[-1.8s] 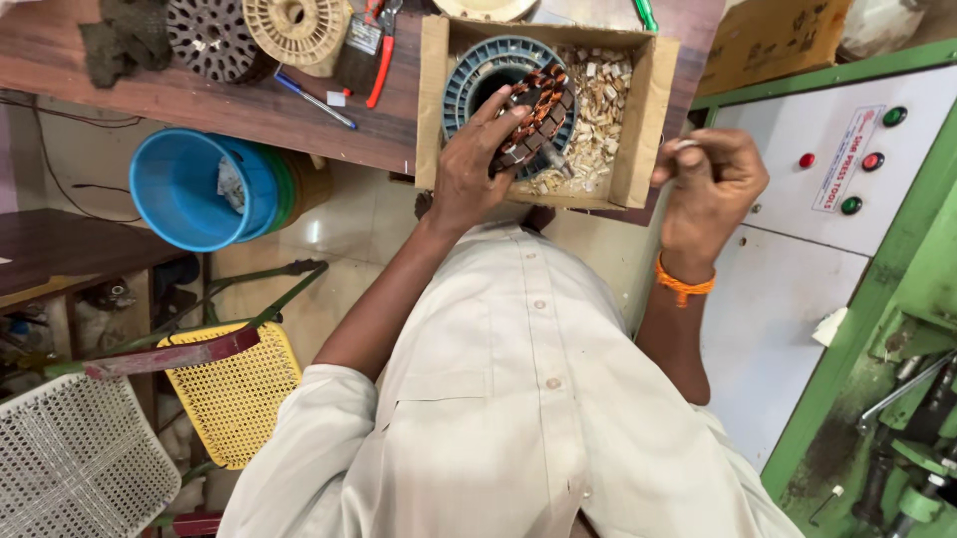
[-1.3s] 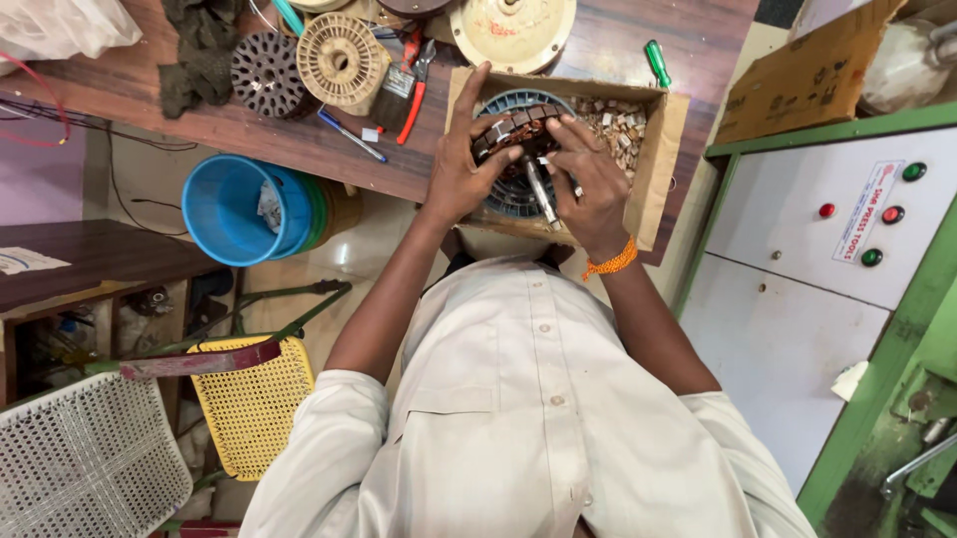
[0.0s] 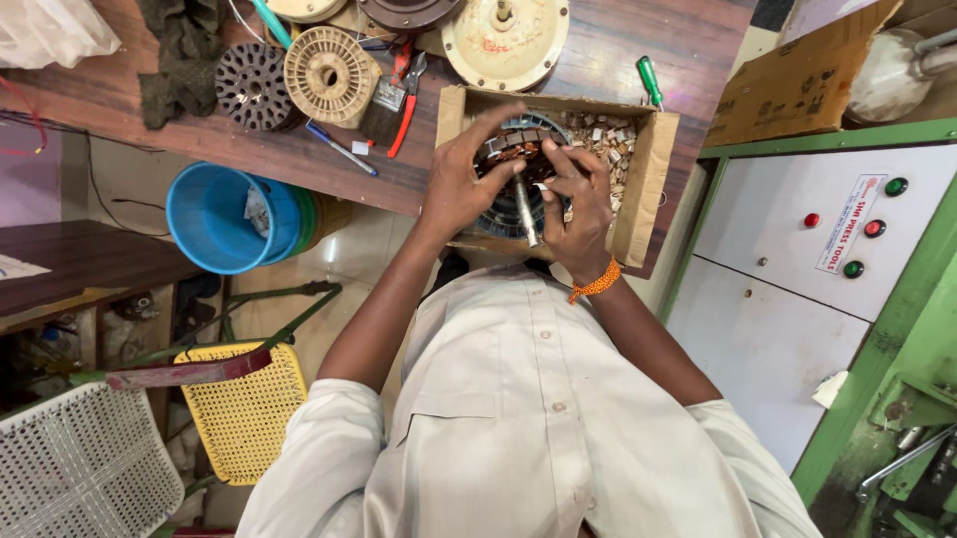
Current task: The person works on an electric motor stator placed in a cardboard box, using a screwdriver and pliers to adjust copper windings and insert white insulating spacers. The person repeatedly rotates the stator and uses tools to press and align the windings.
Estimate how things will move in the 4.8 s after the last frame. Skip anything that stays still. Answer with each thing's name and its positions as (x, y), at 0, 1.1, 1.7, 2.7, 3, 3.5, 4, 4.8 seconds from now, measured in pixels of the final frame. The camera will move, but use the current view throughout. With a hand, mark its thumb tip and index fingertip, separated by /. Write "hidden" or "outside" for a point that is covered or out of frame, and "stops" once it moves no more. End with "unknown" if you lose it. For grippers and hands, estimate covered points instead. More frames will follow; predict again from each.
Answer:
copper-wound motor stator with shaft: (516, 154) (517, 149) (524, 150) (522, 160) (528, 165) stops
small white insulating spacer: hidden hidden (543, 148) (539, 161) (537, 169) stops
left hand: (524, 167)/(517, 103) (524, 156)/(526, 117) (532, 165)/(534, 124) (531, 170)/(540, 137) (529, 184)/(542, 146) (541, 182)/(549, 142) (550, 182)/(555, 140) (520, 184)/(547, 139)
right hand: (546, 180)/(555, 185) (538, 167)/(548, 167) (563, 142)/(558, 146) (550, 166)/(552, 154) (551, 178)/(551, 167) (550, 181)/(546, 175) (568, 183)/(544, 175) (554, 181)/(533, 166)

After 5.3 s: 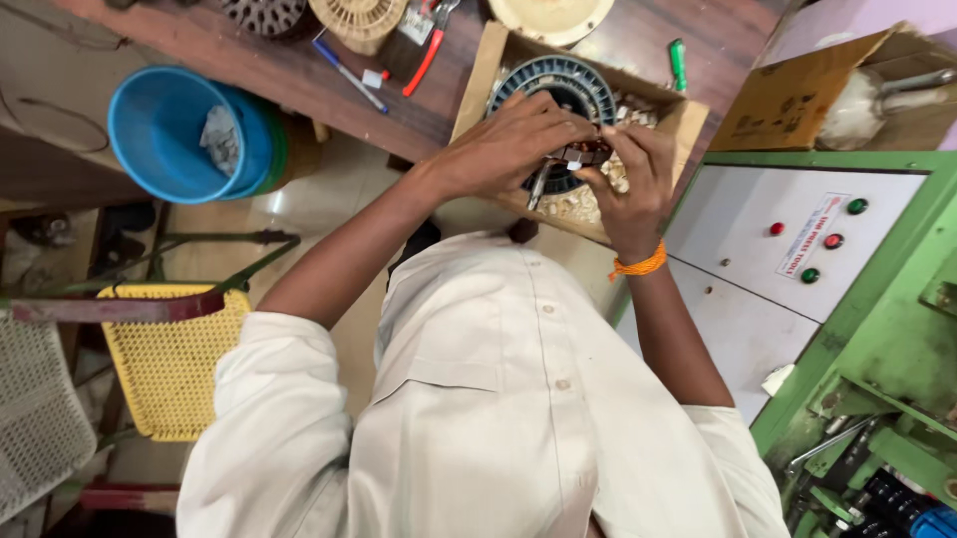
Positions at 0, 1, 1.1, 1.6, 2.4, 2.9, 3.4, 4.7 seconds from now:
copper-wound motor stator with shaft: (571, 152) (554, 131) (553, 129) (560, 116) (557, 119) (555, 124) (559, 134) (574, 129)
small white insulating spacer: (574, 164) (562, 154) (561, 154) (570, 139) (567, 140) (564, 147) hidden hidden
left hand: (539, 159)/(585, 132) (562, 160)/(554, 117) (562, 158)/(554, 115) (570, 139)/(556, 106) (567, 139)/(552, 107) (562, 148)/(552, 114) (559, 164)/(547, 131) (576, 160)/(581, 127)
right hand: (572, 171)/(607, 134) (562, 159)/(579, 116) (561, 159)/(578, 117) (570, 146)/(584, 99) (568, 146)/(580, 97) (567, 153)/(579, 106) (575, 166)/(582, 119) (584, 154)/(627, 107)

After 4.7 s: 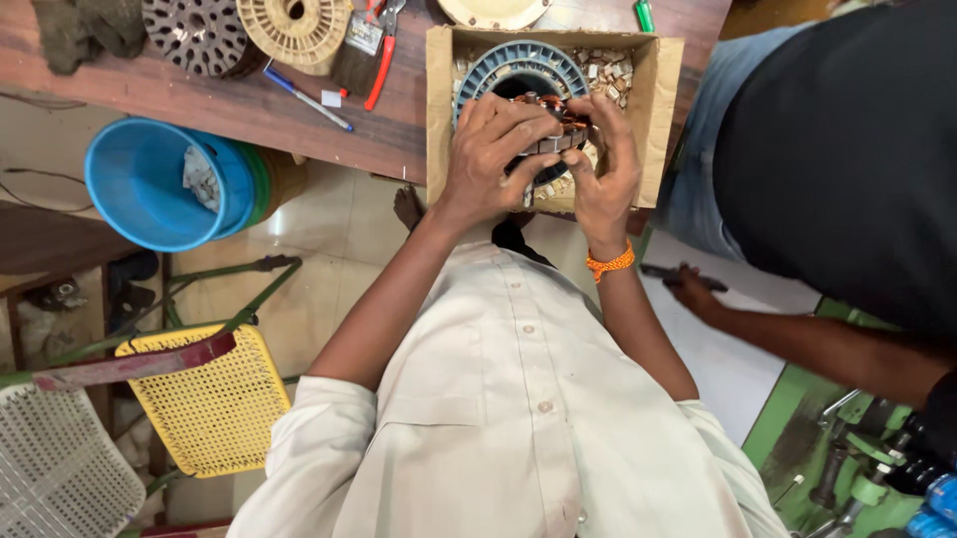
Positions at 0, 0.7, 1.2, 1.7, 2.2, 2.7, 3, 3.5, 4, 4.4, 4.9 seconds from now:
copper-wound motor stator with shaft: (544, 129) (528, 130) (539, 127) (538, 128) (536, 130) (540, 130) (543, 127) (535, 132) (536, 111) (534, 106) (538, 102)
green-handled screwdriver: (644, 16) (644, 16) (635, 16) (712, 98) (633, 147) (607, 167) (614, 165) (600, 121) (651, 123) (635, 107) (630, 125)
left hand: (551, 159)/(550, 127) (502, 153)/(526, 122) (529, 175)/(519, 106) (537, 170)/(541, 115) (539, 169)/(541, 125) (549, 163)/(557, 112) (551, 158)/(559, 113) (558, 153)/(560, 113) (554, 131)/(554, 85) (542, 128)/(548, 78) (561, 123)/(558, 81)
right hand: (558, 153)/(596, 94) (696, 11)/(688, 16) (666, 7)/(654, 6) (682, 109)/(714, 83) (608, 147)/(652, 112) (582, 148)/(591, 138) (581, 137)/(592, 134) (576, 119)/(586, 103) (615, 115)/(634, 107) (585, 107)/(599, 92) (586, 108)/(602, 102)

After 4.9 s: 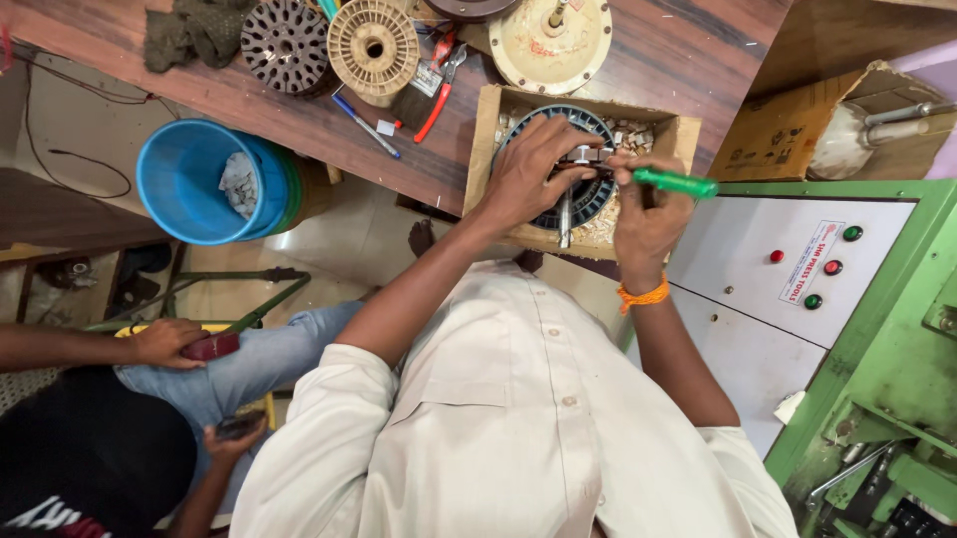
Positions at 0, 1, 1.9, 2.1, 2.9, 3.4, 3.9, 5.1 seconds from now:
copper-wound motor stator with shaft: (576, 155) (571, 155) (577, 148) (579, 151) (577, 161) (582, 162) (585, 159) (582, 182)
green-handled screwdriver: (661, 179) (713, 148) (648, 147) (643, 162) (672, 164) (676, 171) (659, 163) (757, 122)
left hand: (593, 175)/(596, 140) (565, 166)/(567, 131) (581, 172)/(587, 130) (577, 172)/(581, 137) (571, 177)/(574, 137) (574, 179)/(591, 137) (580, 176)/(595, 134) (580, 188)/(606, 168)
right hand: (618, 165)/(633, 162) (675, 144)/(681, 134) (613, 147)/(618, 139) (608, 156)/(616, 153) (630, 155)/(644, 153) (636, 167)/(646, 160) (619, 160)/(628, 151) (726, 139)/(732, 128)

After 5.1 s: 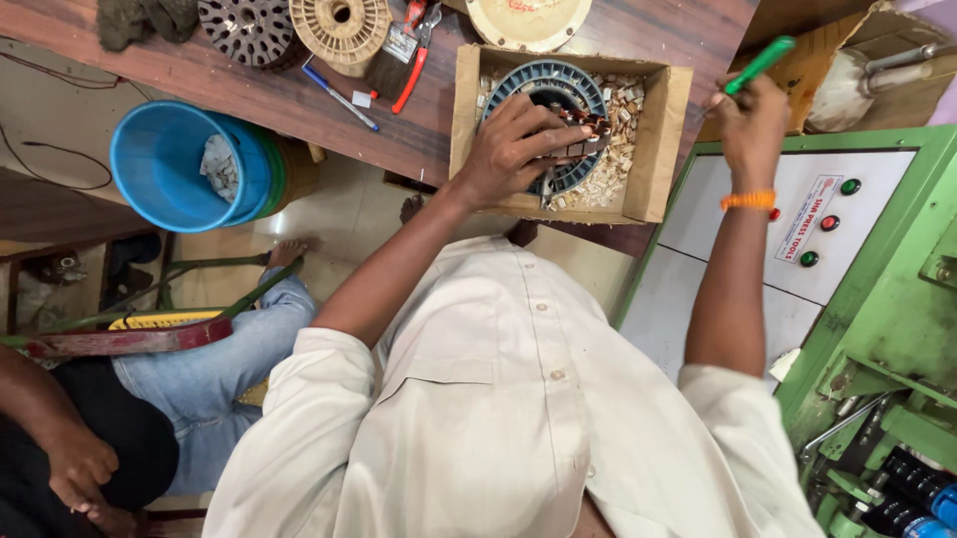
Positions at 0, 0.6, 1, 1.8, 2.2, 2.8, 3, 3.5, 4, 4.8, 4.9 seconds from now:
copper-wound motor stator with shaft: (562, 143) (563, 138) (558, 137) (581, 158) stops
green-handled screwdriver: (751, 72) (654, 46) (654, 46) (654, 46) (654, 46) hidden hidden hidden hidden hidden hidden
white insulating paper piece: (360, 99) (360, 99) (360, 99) (360, 99) (360, 99) (360, 99) (360, 99) (360, 99) (381, 120) (412, 152) (414, 155)
shallow cardboard box with scraps: (568, 134) (568, 134) (568, 134) (568, 134) (568, 134) (568, 134) (587, 132) (589, 146) stops
left hand: (564, 151)/(589, 128) (555, 169)/(567, 127) (561, 173)/(573, 135) (427, 164)/(428, 162) (417, 148)/(421, 142) (492, 199)/(485, 188) (514, 236)/(510, 226) (382, 137)/(376, 133) (386, 120)/(369, 97) (422, 197)/(408, 158) (416, 192)/(415, 159)
right hand: (718, 92)/(724, 80) (625, 134)/(622, 103) (573, 167)/(571, 115) (732, 216)/(715, 218) (709, 234)/(696, 235) (632, 166)/(637, 150) (652, 167)/(640, 143) (732, 182)/(713, 183) (712, 250)/(695, 247) (672, 232)/(662, 230) (673, 231)/(663, 231)

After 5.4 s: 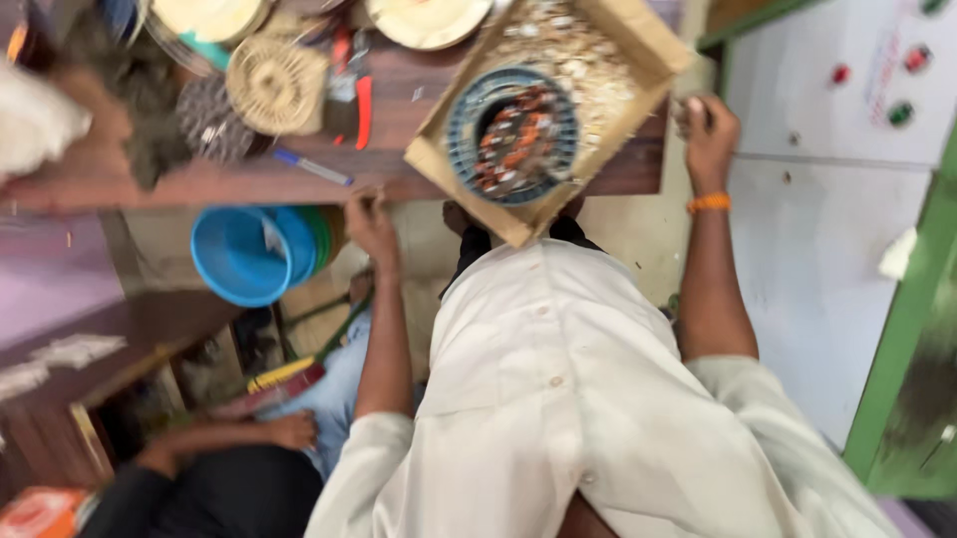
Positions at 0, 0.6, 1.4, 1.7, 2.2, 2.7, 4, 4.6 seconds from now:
steel scissors: hidden (655, 96) (542, 205) (544, 195) (543, 195) (545, 182) (667, 91) (539, 192)
white insulating paper piece: (391, 176) (381, 180) (501, 156) (506, 167) (511, 171) (510, 161) (527, 164) (491, 153)
left hand: (381, 190)/(373, 187) (379, 181)/(371, 169) (487, 143)/(492, 137) (495, 153)/(501, 149) (497, 155)/(502, 151) (497, 145)/(502, 144) (533, 160)/(523, 140) (487, 138)/(488, 125)
right hand: (693, 96)/(683, 101) (668, 104)/(675, 67) (562, 280)/(531, 242) (558, 272)/(529, 234) (566, 282)/(535, 230) (581, 269)/(537, 212) (549, 158)/(573, 124) (547, 270)/(519, 219)

